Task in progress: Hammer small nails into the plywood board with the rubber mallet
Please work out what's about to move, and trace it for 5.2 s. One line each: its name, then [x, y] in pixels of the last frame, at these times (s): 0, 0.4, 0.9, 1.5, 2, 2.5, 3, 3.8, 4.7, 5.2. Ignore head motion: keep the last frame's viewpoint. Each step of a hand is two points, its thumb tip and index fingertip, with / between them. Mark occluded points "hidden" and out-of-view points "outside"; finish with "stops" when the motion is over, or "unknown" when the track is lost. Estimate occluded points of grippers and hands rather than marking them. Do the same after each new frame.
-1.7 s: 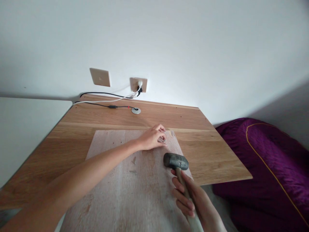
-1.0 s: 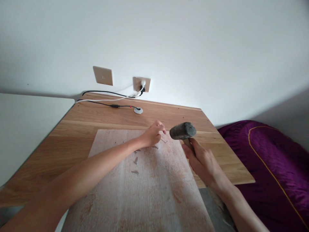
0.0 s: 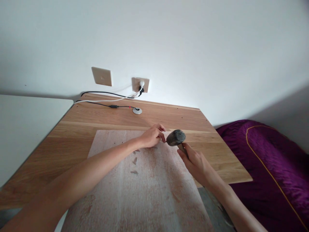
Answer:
black rubber mallet: [180, 144] [182, 142] [186, 147] [184, 152] stops
left hand: [158, 137]/[165, 143] [158, 138]/[164, 143] [158, 138]/[165, 143] [158, 138]/[164, 143] [157, 145]/[157, 145] [155, 143]/[155, 144] [159, 140]/[161, 140] [159, 142]/[158, 140] [159, 143]/[157, 142] [155, 143]/[157, 142]
right hand: [179, 149]/[176, 150] [180, 148]/[178, 147] [185, 152]/[181, 152] [184, 158]/[181, 157] stops

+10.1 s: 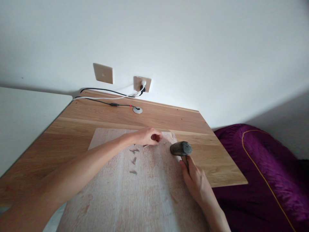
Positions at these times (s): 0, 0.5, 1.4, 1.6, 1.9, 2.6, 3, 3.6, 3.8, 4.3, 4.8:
black rubber mallet: [183, 155] [183, 156] [173, 154] [169, 147] [169, 145] [168, 147] stops
left hand: [157, 145]/[157, 144] [156, 144]/[157, 145] [155, 144]/[158, 140] [155, 144]/[159, 139] [156, 144]/[160, 138] [156, 143]/[161, 141] [157, 143]/[163, 138] [157, 144]/[164, 135] [157, 143]/[164, 136] [156, 143]/[164, 138] [155, 143]/[164, 139]
right hand: [182, 161]/[180, 157] [182, 161]/[180, 157] [171, 160]/[170, 160] [166, 153]/[165, 154] [166, 150]/[166, 151] [166, 152]/[164, 152] stops

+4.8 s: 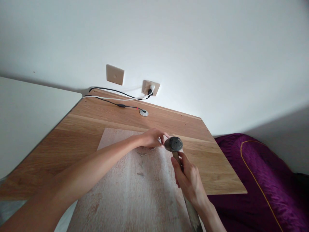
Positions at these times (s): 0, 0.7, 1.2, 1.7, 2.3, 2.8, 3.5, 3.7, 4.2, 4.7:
black rubber mallet: [175, 152] [174, 153] [176, 158] [179, 166] stops
small metal nail: hidden hidden hidden hidden hidden [147, 158] [159, 147] [157, 144] stops
left hand: [161, 146]/[170, 143] [160, 146]/[170, 141] [162, 147]/[171, 140] [162, 146]/[170, 140] [140, 147]/[145, 151] [139, 162]/[143, 165] [153, 148]/[155, 152] [154, 145]/[158, 146] stops
right hand: [173, 156]/[171, 157] [172, 157]/[170, 158] [175, 163]/[172, 163] [177, 171]/[174, 172] [178, 171]/[173, 170] [178, 171]/[174, 172] [177, 171]/[173, 169] [178, 171]/[173, 168] [178, 171]/[174, 172] [177, 171]/[175, 173]

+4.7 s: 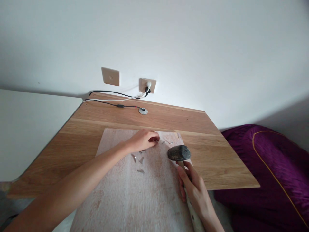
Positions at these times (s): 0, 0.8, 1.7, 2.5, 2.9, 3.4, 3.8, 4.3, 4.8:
black rubber mallet: [181, 161] [170, 146] [166, 146] stops
left hand: [154, 143]/[157, 144] [154, 142]/[161, 135] [153, 142]/[162, 134] [153, 142]/[160, 137] [154, 141]/[162, 136] [152, 141]/[160, 139] [153, 141]/[160, 139] stops
right hand: [177, 166]/[176, 168] [168, 151]/[166, 152] [163, 152]/[163, 153] stops

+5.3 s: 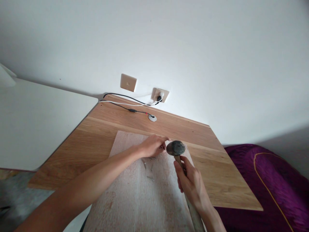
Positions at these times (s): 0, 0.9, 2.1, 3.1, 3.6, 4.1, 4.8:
black rubber mallet: [177, 156] [184, 172] stops
small metal nail: [165, 149] [172, 151] stops
left hand: [162, 149]/[170, 145] [167, 139]/[167, 133] [160, 138]/[164, 135] [165, 124]/[163, 134] [165, 122]/[162, 134] [165, 126]/[161, 134] [163, 149]/[165, 150]
right hand: [175, 160]/[173, 160] [183, 177]/[178, 178] [185, 177]/[180, 179] unknown

